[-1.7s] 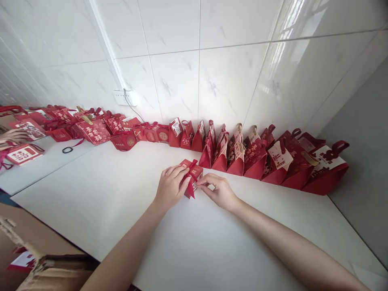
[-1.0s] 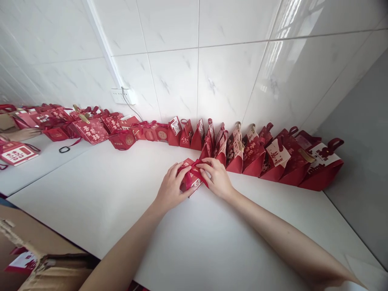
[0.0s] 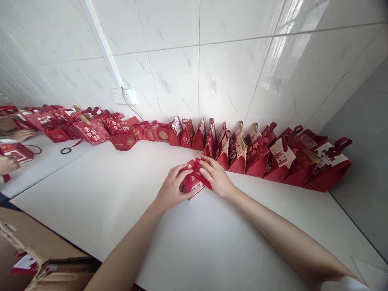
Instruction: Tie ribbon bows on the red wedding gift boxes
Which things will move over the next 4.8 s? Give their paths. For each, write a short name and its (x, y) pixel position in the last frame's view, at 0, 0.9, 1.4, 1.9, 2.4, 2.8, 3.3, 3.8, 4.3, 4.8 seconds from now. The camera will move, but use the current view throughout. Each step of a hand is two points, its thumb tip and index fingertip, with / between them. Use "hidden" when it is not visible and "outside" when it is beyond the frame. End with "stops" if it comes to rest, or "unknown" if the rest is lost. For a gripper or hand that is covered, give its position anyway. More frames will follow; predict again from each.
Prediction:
red gift box with white double-happiness label and bow: (193, 179) (189, 175) (191, 169) (189, 165) (193, 168) (194, 167) (195, 165) (189, 157) (180, 156) (171, 155)
left hand: (194, 189)/(195, 171) (186, 190)/(181, 165) (190, 179)/(182, 156) (189, 175)/(178, 153) (185, 176)/(187, 161) (185, 170)/(189, 161) (183, 168)/(190, 166) (176, 161)/(184, 157) (170, 157)/(179, 155) (162, 155)/(177, 156)
right hand: (201, 170)/(196, 162) (202, 180)/(200, 165) (201, 181)/(200, 166) (202, 180)/(201, 165) (202, 181)/(204, 160) (205, 174)/(204, 160) (204, 176)/(207, 159) (201, 185)/(204, 162) (201, 186)/(201, 165) (199, 186)/(196, 189)

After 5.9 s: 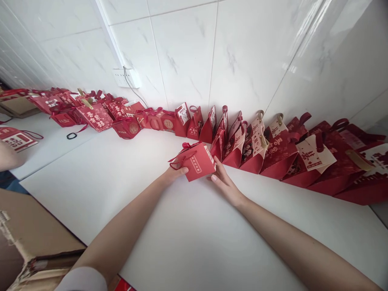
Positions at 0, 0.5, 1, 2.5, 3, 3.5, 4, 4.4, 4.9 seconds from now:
red gift box with white double-happiness label and bow: (198, 162) (204, 159) (199, 160) (194, 159) (194, 169) (186, 184) stops
left hand: (190, 168)/(194, 154) (192, 168)/(191, 154) (196, 172)/(198, 155) (179, 151)/(195, 161) (177, 151)/(193, 156) unknown
right hand: (213, 175)/(215, 155) (211, 179)/(223, 152) (207, 184)/(216, 158) unknown

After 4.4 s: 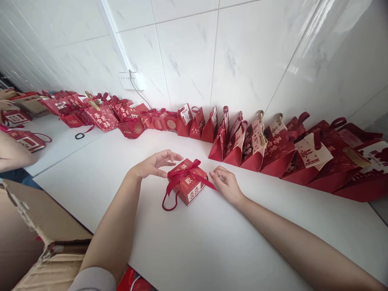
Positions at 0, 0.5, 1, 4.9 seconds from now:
left hand: (169, 176)/(175, 163) (164, 190)/(183, 160) (167, 148)/(167, 147) outside
right hand: (210, 173)/(215, 185) (211, 173)/(211, 183) (211, 180)/(217, 193) (206, 178)/(210, 188)

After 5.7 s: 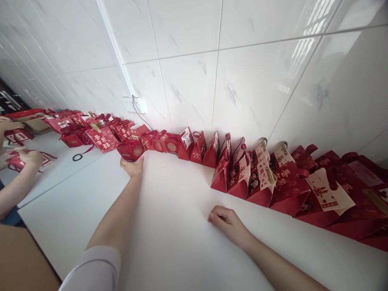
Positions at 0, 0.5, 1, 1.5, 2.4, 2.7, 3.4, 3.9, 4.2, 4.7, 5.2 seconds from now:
plain red gift box with gold emblem and bow: (131, 150) (140, 158) (152, 169) (197, 208) (206, 267) stops
row of red triangular gift bags: (290, 192) (290, 192) (290, 192) (290, 192) (290, 192) (285, 189) (279, 199) (273, 196) (266, 193) (251, 191) (204, 183)
right hand: (210, 213)/(215, 227) (210, 210)/(214, 224) (211, 212)/(214, 225) outside (378, 228)/outside (373, 230)/(377, 213) (384, 260)/(380, 237) (382, 256)/(381, 223) outside (353, 214)/(327, 199) (272, 231)/(274, 191)

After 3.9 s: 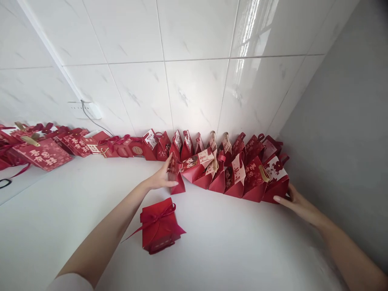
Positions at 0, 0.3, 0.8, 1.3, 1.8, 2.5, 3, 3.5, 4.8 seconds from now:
plain red gift box with gold emblem and bow: (160, 226) (160, 226) (160, 226) (160, 226) (160, 226) (160, 226) (160, 226) (160, 226) (144, 248)
row of red triangular gift bags: (221, 176) (217, 176) (206, 177) (169, 179) (128, 170) (122, 165) (120, 176) stops
left hand: (177, 184)/(171, 154) (161, 174)/(164, 158) (156, 180)/(161, 168) (119, 178)/(112, 173) (113, 177)/(105, 178) (129, 172)/(111, 175) (121, 172)/(122, 166) (149, 223)/(151, 218) (148, 224)/(139, 228)
right hand: (275, 196)/(276, 177) (306, 163)/(300, 154) (261, 175)/(251, 170) (219, 200)/(221, 172) (167, 182)/(181, 167) (168, 176)/(164, 170) unknown

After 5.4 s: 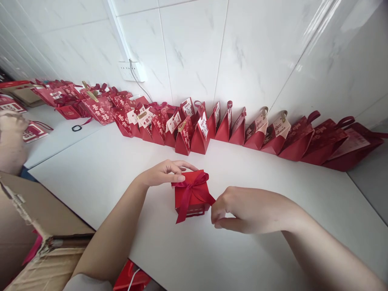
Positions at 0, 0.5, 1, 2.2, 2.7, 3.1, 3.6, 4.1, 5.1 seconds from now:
plain red gift box with gold emblem and bow: (191, 193) (189, 191) (188, 195) (190, 194) (187, 196) (188, 195) (196, 186) (196, 186) (193, 183)
left hand: (186, 179)/(176, 188) (188, 177)/(174, 186) (192, 190)/(171, 179) (181, 180)/(174, 185) (193, 191)/(188, 187) (194, 191)/(190, 188) (200, 179)/(198, 177) (199, 180)/(198, 177) (196, 169)/(182, 174)
right hand: (220, 223)/(215, 232) (196, 237)/(179, 231) (205, 238)/(197, 247) (205, 167)/(207, 174) (202, 176)/(208, 188) (200, 182)/(202, 188) (207, 171)/(218, 179) stops

